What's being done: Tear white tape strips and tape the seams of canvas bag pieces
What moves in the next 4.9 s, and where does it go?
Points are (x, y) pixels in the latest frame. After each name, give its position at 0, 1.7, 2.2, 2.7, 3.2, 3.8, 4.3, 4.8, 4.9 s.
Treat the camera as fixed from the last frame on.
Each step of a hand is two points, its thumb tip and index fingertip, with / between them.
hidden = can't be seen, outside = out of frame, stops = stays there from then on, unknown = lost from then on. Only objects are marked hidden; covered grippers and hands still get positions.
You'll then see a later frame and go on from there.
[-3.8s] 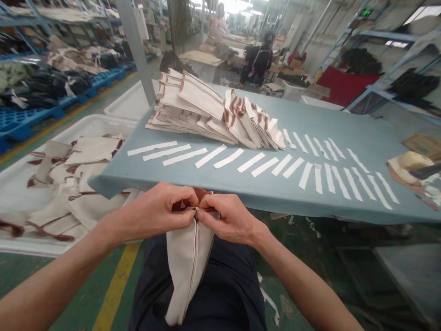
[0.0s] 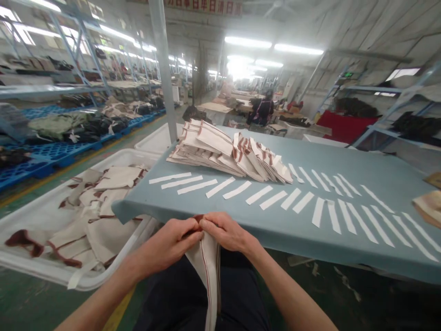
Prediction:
beige canvas bag piece with brown trim: (207, 262) (172, 229) (174, 228) (208, 264) (221, 278) (215, 273) (210, 269) (206, 269) (206, 270)
white tape strip: (170, 177) (164, 177) (176, 170) (207, 201) (228, 219) (215, 230) (210, 223) (206, 225) (206, 226)
left hand: (202, 233)/(197, 245) (165, 230)/(170, 228) (169, 214)/(170, 216) (207, 226)/(207, 226) (215, 237)/(211, 221) (216, 228)/(212, 234) (210, 226)/(208, 238) (205, 229)/(206, 242) (204, 230)/(205, 243)
right hand: (200, 223)/(212, 234) (182, 175)/(182, 177) (180, 171)/(180, 171) (214, 201)/(213, 197) (232, 219)/(230, 213) (229, 232)/(227, 228) (212, 229)/(211, 216) (206, 235)/(200, 227) (205, 235)/(201, 229)

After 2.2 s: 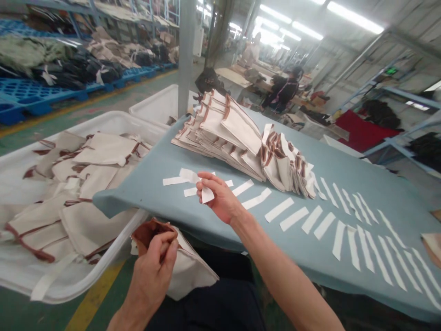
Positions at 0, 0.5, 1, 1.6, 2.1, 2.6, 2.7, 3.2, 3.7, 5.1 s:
beige canvas bag piece with brown trim: (183, 265) outside outside outside outside outside outside outside outside outside
white tape strip: (195, 180) outside outside outside outside outside outside outside outside outside
left hand: (175, 242)/(175, 239) (252, 309)/(236, 281) (259, 325)/(250, 286) (260, 305)/(242, 293) (248, 296)/(237, 301) (240, 300)/(236, 312) (240, 304)/(235, 316) (242, 303)/(235, 314) (252, 324)/outside (231, 324)/outside
right hand: (200, 181)/(197, 176) (279, 283)/(260, 251) (304, 319)/(285, 283) (271, 299)/(264, 286) (248, 294)/(245, 269) (237, 303)/(230, 292) (237, 304)/(230, 292) (239, 321)/(227, 297) (253, 318)/(240, 300) (235, 328)/outside

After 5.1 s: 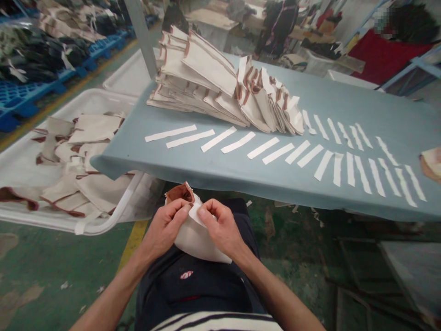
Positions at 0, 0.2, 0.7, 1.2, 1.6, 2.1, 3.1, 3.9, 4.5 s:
beige canvas bag piece with brown trim: (194, 234) (191, 235) (187, 237) (187, 238) (189, 233) (184, 223) (189, 233) (191, 240) (192, 243)
white tape strip: (197, 214) (195, 215) (194, 218) (195, 222) (197, 220) (197, 224) (199, 241) (199, 245) (199, 248)
left hand: (193, 207)/(191, 219) (189, 207)/(188, 222) (183, 204)/(191, 222) (192, 213)/(191, 220) (185, 206)/(186, 214) (186, 185)/(179, 196) (196, 199)/(191, 210) (197, 203)/(186, 213) (199, 205)/(188, 217)
right hand: (198, 210)/(202, 219) (198, 211)/(201, 221) (197, 213)/(201, 223) (196, 215)/(199, 225) (201, 226)/(206, 236) (230, 238)/(229, 238) (204, 197)/(203, 200) (206, 194)/(206, 201) (205, 205)/(205, 206)

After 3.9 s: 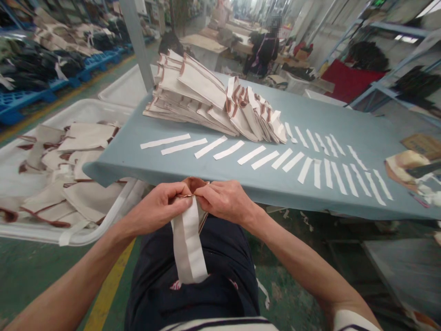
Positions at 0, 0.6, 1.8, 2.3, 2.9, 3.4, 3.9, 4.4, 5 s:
beige canvas bag piece with brown trim: (186, 234) (187, 236) (190, 240) (190, 242) (190, 244) (189, 242) (191, 243) (190, 244) (194, 243)
white tape strip: (194, 239) (194, 241) (203, 246) (201, 249) (202, 248) (200, 248) (202, 247) (201, 249) (203, 250)
left hand: (192, 201)/(182, 210) (194, 201)/(183, 213) (185, 208)/(189, 213) (182, 210)/(182, 219) (184, 208)/(181, 212) (189, 207)/(182, 209) (185, 206)/(183, 210) (200, 199)/(188, 212) (199, 203)/(184, 215)
right hand: (200, 193)/(200, 201) (199, 202)/(199, 204) (190, 209)/(194, 209) (188, 211)/(194, 211) (192, 209)/(193, 210) (194, 205)/(191, 207) (198, 206)/(197, 209) (200, 207)/(205, 208) (204, 198)/(212, 210)

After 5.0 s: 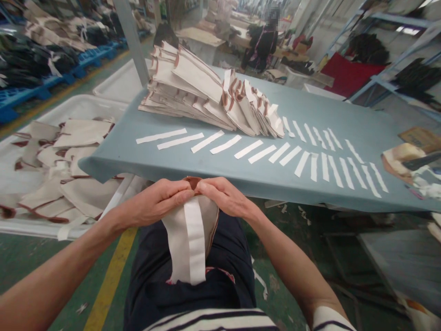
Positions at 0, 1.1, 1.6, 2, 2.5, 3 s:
beige canvas bag piece with brown trim: (187, 232) (182, 212) (177, 219) (176, 212) (177, 218) (127, 214)
white tape strip: (196, 239) (192, 234) (192, 239) (192, 238) (192, 246) (28, 228)
left hand: (192, 193)/(177, 206) (190, 190)/(169, 199) (180, 191)/(165, 209) (176, 194)/(175, 208) (180, 199)/(170, 212) (86, 151)/(96, 168)
right hand: (197, 188)/(205, 201) (190, 185)/(196, 193) (182, 189)/(191, 199) unknown

